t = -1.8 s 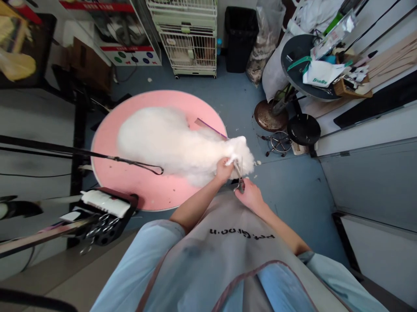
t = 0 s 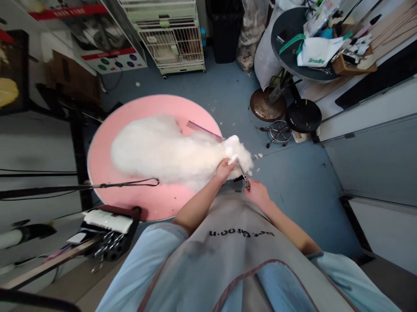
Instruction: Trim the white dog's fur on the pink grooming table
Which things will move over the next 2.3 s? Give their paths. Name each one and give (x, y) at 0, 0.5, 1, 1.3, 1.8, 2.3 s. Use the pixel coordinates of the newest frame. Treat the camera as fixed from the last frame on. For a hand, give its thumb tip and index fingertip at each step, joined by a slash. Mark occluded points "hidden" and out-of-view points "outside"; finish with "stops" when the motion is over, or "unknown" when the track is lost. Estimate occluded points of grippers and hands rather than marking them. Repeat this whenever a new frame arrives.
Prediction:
silver grooming scissors: (243, 173) (245, 173) (248, 172) (248, 171) (252, 168) (249, 168)
right hand: (247, 188)/(246, 185) (250, 187)/(250, 184) (255, 185)/(254, 181) (255, 184)/(254, 181) (256, 182)/(256, 178) (256, 181)/(255, 177)

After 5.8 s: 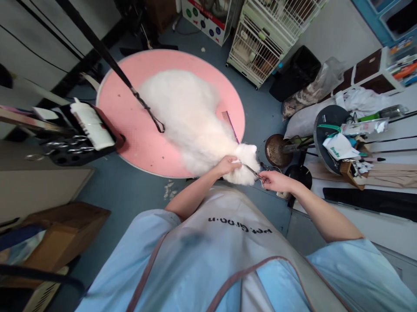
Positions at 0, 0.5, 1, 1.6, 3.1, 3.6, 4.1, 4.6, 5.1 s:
silver grooming scissors: (255, 173) (254, 171) (254, 166) (254, 169) (238, 147) (242, 122) (232, 125) (249, 145) (253, 147)
pink metal grooming comb: (231, 127) (231, 127) (231, 127) (231, 127) (231, 127) (231, 127) (233, 124) (227, 143) (222, 140)
fluffy white dog: (195, 124) (196, 124) (195, 123) (196, 124) (200, 135) (201, 138) (202, 146) (203, 152) (203, 150)
left hand: (243, 166)/(240, 166) (241, 168)/(241, 167) (242, 165)/(240, 166) (242, 166)/(240, 166) (221, 169)/(224, 169) (230, 166)/(233, 162) (230, 167)/(232, 161) (226, 163)/(227, 157) (230, 161)/(231, 155)
right hand: (264, 186)/(259, 183) (267, 183)/(262, 181) (267, 179)/(264, 177) (267, 181)/(262, 179) (236, 159)/(243, 157) (234, 136)/(238, 139) (234, 134)/(236, 136) (253, 136)/(254, 135) (250, 139)/(244, 138)

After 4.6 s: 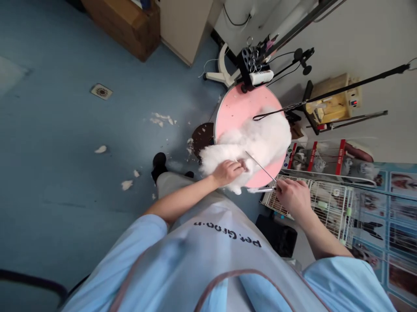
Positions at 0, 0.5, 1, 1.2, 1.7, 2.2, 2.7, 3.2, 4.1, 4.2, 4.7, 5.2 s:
silver grooming scissors: (264, 189) (263, 194) (260, 185) (263, 184) (270, 182) (267, 172) (263, 161) (265, 159) (266, 167) (269, 162) (268, 160) (268, 157)
pink metal grooming comb: (262, 168) (264, 163) (257, 181) (253, 183) hidden hidden hidden hidden hidden hidden hidden hidden
fluffy white dog: (251, 147) (251, 148) (256, 149) (258, 149) (254, 141) (250, 138) stops
left hand: (241, 169)/(242, 172) (243, 174)/(245, 176) (243, 175)/(244, 178) (244, 174)/(247, 177) (247, 169)/(252, 173) (246, 167)/(248, 171) (247, 168)/(251, 171) stops
right hand: (278, 189)/(276, 191) (273, 188)/(268, 183) (253, 184)/(250, 189) (254, 189)/(252, 192) (274, 196)/(271, 194) (273, 187)/(267, 185) (276, 177)/(278, 177) (275, 173)/(275, 172) (280, 178)/(280, 177) (282, 176)/(282, 175) (280, 175)/(280, 175) (277, 174)/(275, 174)

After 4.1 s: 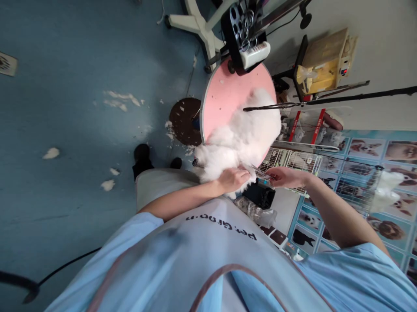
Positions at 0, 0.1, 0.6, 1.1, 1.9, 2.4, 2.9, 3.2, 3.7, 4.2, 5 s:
silver grooming scissors: (260, 172) (263, 167) (262, 166) (262, 163) (257, 170) (260, 166) (258, 163) (256, 161) (253, 159) stops
left hand: (245, 175)/(247, 177) (244, 175)/(248, 177) (244, 175)/(248, 177) (244, 176)/(247, 178) (247, 175)/(250, 176) (248, 173)/(252, 173) stops
right hand: (273, 186)/(273, 183) (275, 183)/(275, 181) (274, 183)/(273, 181) (271, 182)/(268, 179) (266, 184)/(261, 181) (268, 181)/(262, 179) unknown

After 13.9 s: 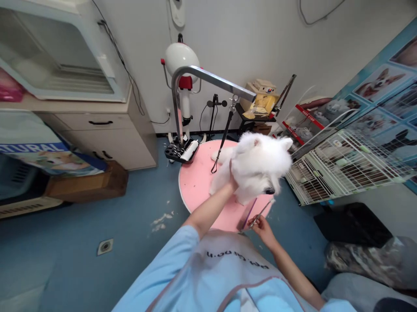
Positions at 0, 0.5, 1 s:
silver grooming scissors: (260, 214) (271, 208) (269, 207)
right hand: (250, 224)/(253, 221) (265, 201)/(262, 206) (269, 195)/(270, 198)

